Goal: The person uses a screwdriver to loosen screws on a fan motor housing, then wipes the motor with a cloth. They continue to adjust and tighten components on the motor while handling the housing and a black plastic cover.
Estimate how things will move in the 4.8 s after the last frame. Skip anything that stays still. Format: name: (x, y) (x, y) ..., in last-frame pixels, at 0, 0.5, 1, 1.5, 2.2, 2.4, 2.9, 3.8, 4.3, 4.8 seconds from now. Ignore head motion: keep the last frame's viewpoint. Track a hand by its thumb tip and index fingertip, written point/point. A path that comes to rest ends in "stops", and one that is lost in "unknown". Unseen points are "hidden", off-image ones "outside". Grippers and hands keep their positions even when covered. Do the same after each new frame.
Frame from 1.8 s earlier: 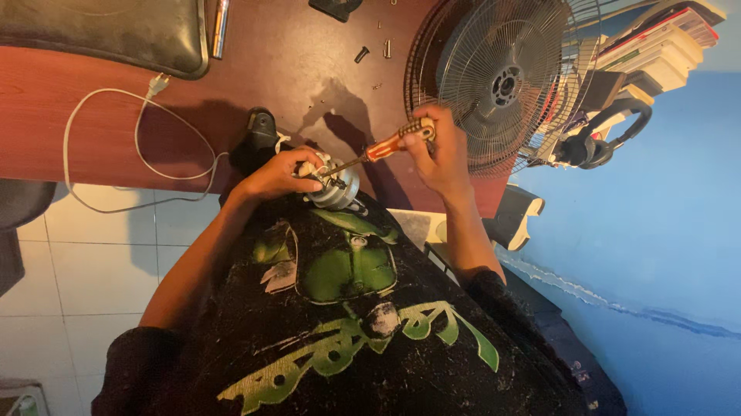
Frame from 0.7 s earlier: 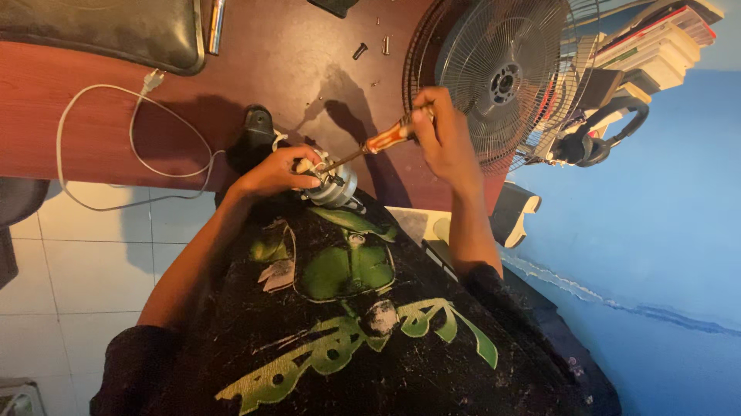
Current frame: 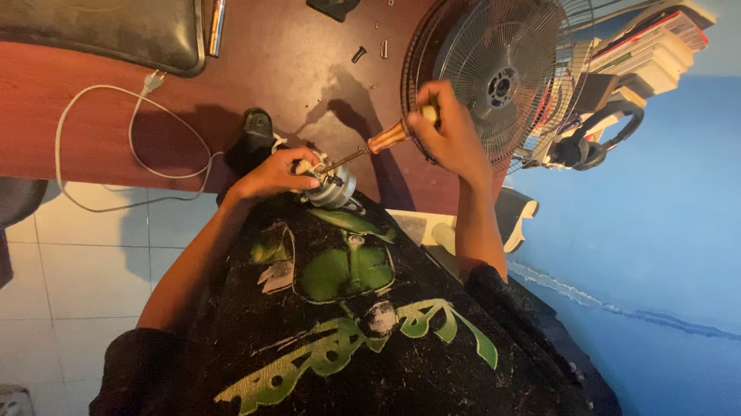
orange-handled screwdriver: (380, 142) (378, 147) (378, 139) (378, 134) (375, 171) (375, 167) (382, 161) (370, 162) hidden hidden
left hand: (316, 184)/(319, 171) (315, 184)/(319, 172) (315, 182)/(318, 170) (315, 182)/(319, 169) (319, 184)/(322, 170) (319, 183)/(321, 169) (320, 185)/(321, 170) (319, 179)/(318, 168) (322, 171)/(323, 163) (323, 169)/(323, 162)
right hand: (408, 117)/(418, 99) (417, 109)/(423, 96) (416, 116)/(424, 99) (361, 150)/(361, 143) (324, 177)/(328, 173) (325, 175)/(330, 173) (325, 173)/(330, 171) (327, 172)/(331, 173) (327, 162)/(330, 165) (329, 161)/(330, 160)

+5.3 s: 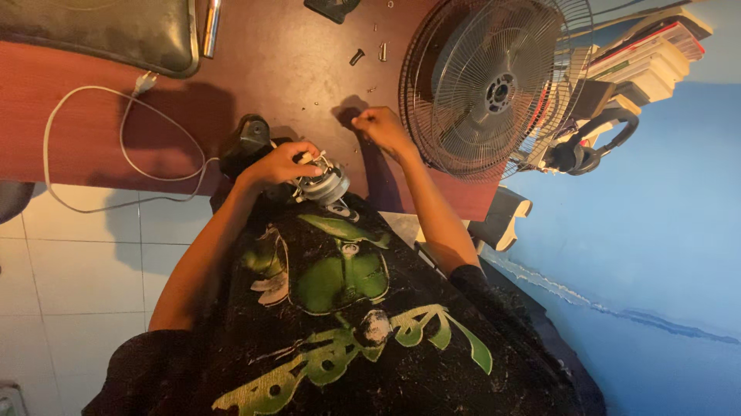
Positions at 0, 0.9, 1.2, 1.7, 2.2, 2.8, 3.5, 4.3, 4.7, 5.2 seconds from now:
orange-handled screwdriver: hidden (394, 157) (379, 155) (348, 151) (345, 149) (346, 150) (395, 141) (388, 141) (388, 141) (381, 141)
right hand: (355, 122)/(359, 130) (355, 152)/(358, 146) (353, 145)/(353, 142) (331, 169)/(326, 165) (328, 167)/(327, 155) (330, 166)/(328, 157) (430, 117)/(441, 107) (420, 120)/(429, 110) (421, 120)/(428, 108) (424, 129)/(427, 102)

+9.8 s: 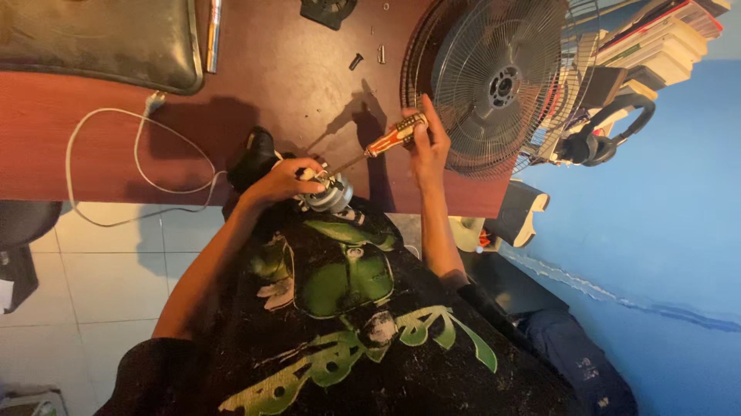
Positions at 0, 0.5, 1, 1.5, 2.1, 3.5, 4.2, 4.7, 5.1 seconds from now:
orange-handled screwdriver: (377, 147) (379, 151) (379, 148) (376, 150) (377, 151) (375, 149) (382, 160) (387, 166) (375, 167)
left hand: (320, 187)/(321, 177) (319, 189)/(320, 179) (318, 189)/(320, 178) (318, 190)/(321, 178) (319, 191)/(321, 181) (316, 187)/(319, 177) (322, 189)/(327, 165) (330, 213)/(328, 168) (320, 204)/(319, 162)
right hand: (420, 125)/(422, 100) (408, 116)/(413, 98) (419, 123)/(423, 104) (422, 141)/(419, 111) (407, 120)/(411, 98) (404, 112)/(403, 104) (400, 169)/(392, 153) (401, 170)/(389, 160) (399, 174)/(377, 157)

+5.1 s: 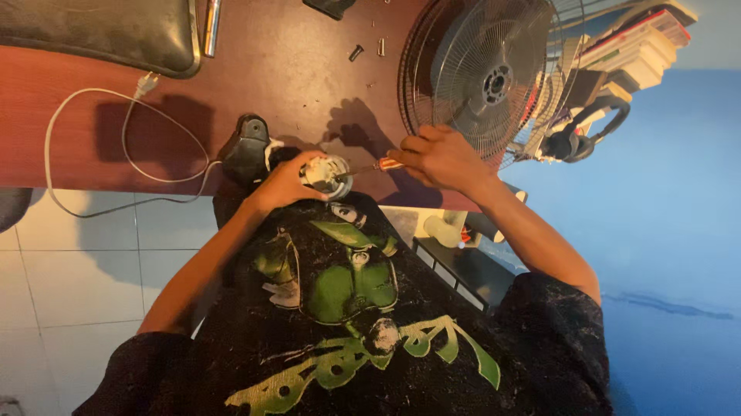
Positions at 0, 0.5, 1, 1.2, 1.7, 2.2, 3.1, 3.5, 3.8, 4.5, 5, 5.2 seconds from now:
orange-handled screwdriver: (387, 164) (358, 186) (360, 196) (363, 198) (377, 198) (373, 196) (380, 180) (378, 201) (380, 204) (384, 213) stops
silver fan motor: (326, 177) (323, 164) (322, 166) (321, 165) (315, 157) (315, 152) (315, 152) (323, 198) stops
left hand: (324, 198)/(323, 156) (319, 183)/(305, 154) (317, 184)/(303, 159) (314, 184)/(302, 158) (311, 173)/(298, 158) (306, 168)/(299, 151) (301, 169)/(300, 142) (312, 224)/(322, 178) (303, 228)/(323, 180) (303, 212)/(325, 174) (309, 196)/(327, 178) (312, 196)/(328, 178)
right hand: (410, 171)/(389, 154) (393, 198)/(367, 178) (391, 214)/(371, 192) (392, 217)/(375, 195) (397, 214)/(389, 192) (407, 215)/(380, 191) (398, 201)/(391, 176) (403, 205)/(383, 195) (404, 211)/(383, 201) (397, 226)/(390, 210) (392, 223)/(386, 209) (399, 234)/(388, 213)

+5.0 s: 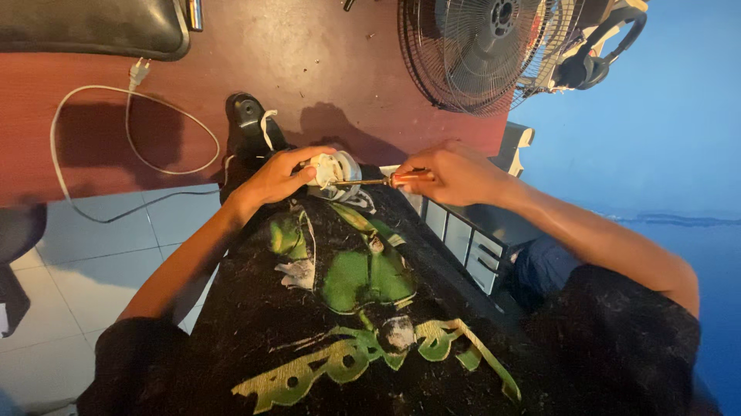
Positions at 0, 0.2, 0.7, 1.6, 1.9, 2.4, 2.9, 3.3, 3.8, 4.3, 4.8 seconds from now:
left hand: (317, 172)/(333, 151) (320, 172)/(334, 151) (320, 175)/(335, 154) (319, 175)/(334, 155) (317, 174)/(332, 153) (324, 204)/(331, 149) stops
right hand: (408, 191)/(400, 176) (416, 201)/(403, 180) (417, 204)/(404, 180) (413, 207)/(404, 180) (412, 175)/(406, 178) (411, 200)/(399, 184) (395, 195)/(392, 188) (393, 198)/(390, 188) (408, 202)/(397, 182) (419, 202)/(388, 181) (395, 188)/(387, 175)

